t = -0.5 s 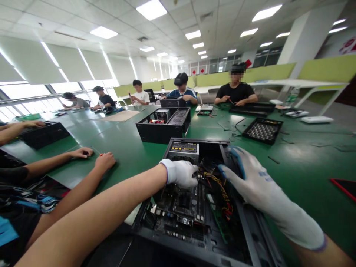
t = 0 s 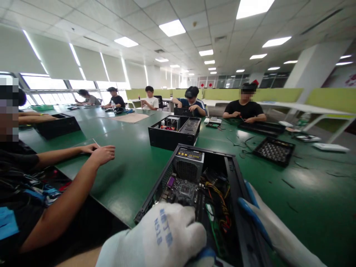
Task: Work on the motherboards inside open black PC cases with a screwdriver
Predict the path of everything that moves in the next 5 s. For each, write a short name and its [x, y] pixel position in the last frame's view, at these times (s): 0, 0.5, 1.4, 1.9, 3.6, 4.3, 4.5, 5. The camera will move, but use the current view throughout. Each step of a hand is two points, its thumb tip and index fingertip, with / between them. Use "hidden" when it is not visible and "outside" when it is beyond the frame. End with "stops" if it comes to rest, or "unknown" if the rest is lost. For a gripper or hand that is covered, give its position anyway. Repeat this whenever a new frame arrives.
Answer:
black PC case with dark motherboard: [192, 204] [139, 169] [96, 149] stops
black PC case with blue motherboard: [175, 132] [175, 132] [174, 134] [176, 143] hidden [203, 211] stops
red graphics card: hidden hidden [146, 131] [146, 131] [146, 131] [172, 195] [170, 201] [170, 202]
left hand: [205, 259]/[196, 253] [179, 236]/[179, 229] [164, 206]/[165, 209] [165, 205]/[165, 204] [191, 239]/[181, 246] stops
right hand: [240, 196]/[241, 174] [158, 158]/[170, 148] [185, 140]/[187, 135] [178, 152]/[183, 148] unknown

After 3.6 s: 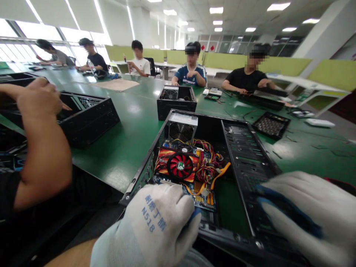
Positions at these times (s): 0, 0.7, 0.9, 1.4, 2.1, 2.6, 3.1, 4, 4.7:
red graphics card: [178, 165] [174, 169] [173, 177] [173, 178] [176, 181] [174, 180] [175, 175] [186, 193] [197, 203]

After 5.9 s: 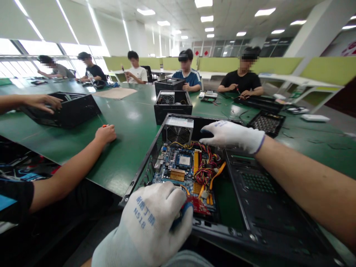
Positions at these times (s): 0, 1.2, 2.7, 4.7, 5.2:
black PC case with blue motherboard: [206, 185] [206, 185] [206, 185] [191, 164] hidden
left hand: [186, 205]/[181, 210] [187, 165]/[188, 158] [186, 165]/[187, 157] [170, 187]/[180, 187] [148, 173]/[151, 177]
right hand: [200, 141]/[202, 133] [233, 159]/[226, 146] [232, 160]/[225, 150] [250, 162]/[246, 150] unknown

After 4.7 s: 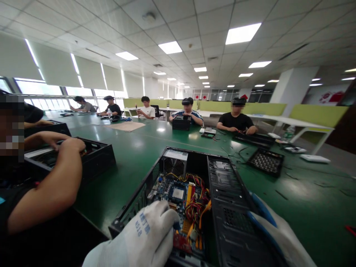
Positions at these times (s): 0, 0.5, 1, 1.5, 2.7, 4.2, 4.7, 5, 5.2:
black PC case with blue motherboard: [192, 204] hidden hidden hidden [138, 169] [108, 159] stops
black PC case with mesh front: [181, 123] [181, 123] [181, 123] [181, 123] [181, 123] [188, 143] [190, 143] [198, 144] [199, 147]
left hand: [170, 228]/[179, 228] [151, 210]/[152, 215] [147, 222]/[152, 214] [152, 239]/[162, 230] [165, 232]/[166, 233] unknown

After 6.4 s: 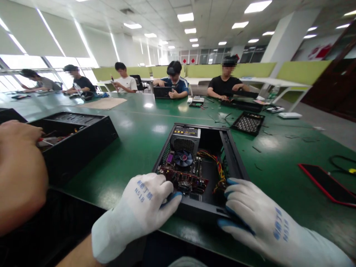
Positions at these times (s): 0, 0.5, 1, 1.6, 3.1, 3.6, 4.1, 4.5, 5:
black PC case with mesh front: [197, 172] [199, 190] [197, 192] [200, 198] stops
round CPU cooler with blue blades: [183, 159] [183, 159] [183, 159] [176, 174] [199, 159] [198, 159] [202, 159] [207, 161] [214, 159]
left hand: [180, 196]/[167, 198] [177, 235]/[167, 241] [184, 242]/[168, 248] [180, 240]/[168, 250] unknown
right hand: [223, 225]/[224, 215] outside/[239, 239] unknown

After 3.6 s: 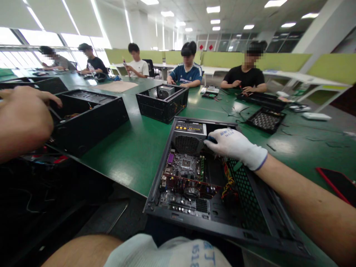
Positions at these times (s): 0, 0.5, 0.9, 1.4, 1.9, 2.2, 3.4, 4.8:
black PC case with mesh front: [207, 182] [207, 182] [207, 182] [207, 182] [207, 182] [207, 182] [207, 182] [168, 158]
round CPU cooler with blue blades: [210, 147] [216, 146] [222, 149] [229, 148] [229, 147] [229, 148] [229, 148] hidden
right hand: [205, 141]/[212, 143] [219, 139]/[220, 142] [225, 143]/[224, 143] [225, 146]/[224, 145] [224, 147]/[224, 145] [224, 148]/[224, 145] [225, 148]/[223, 145] [204, 141]/[201, 128]

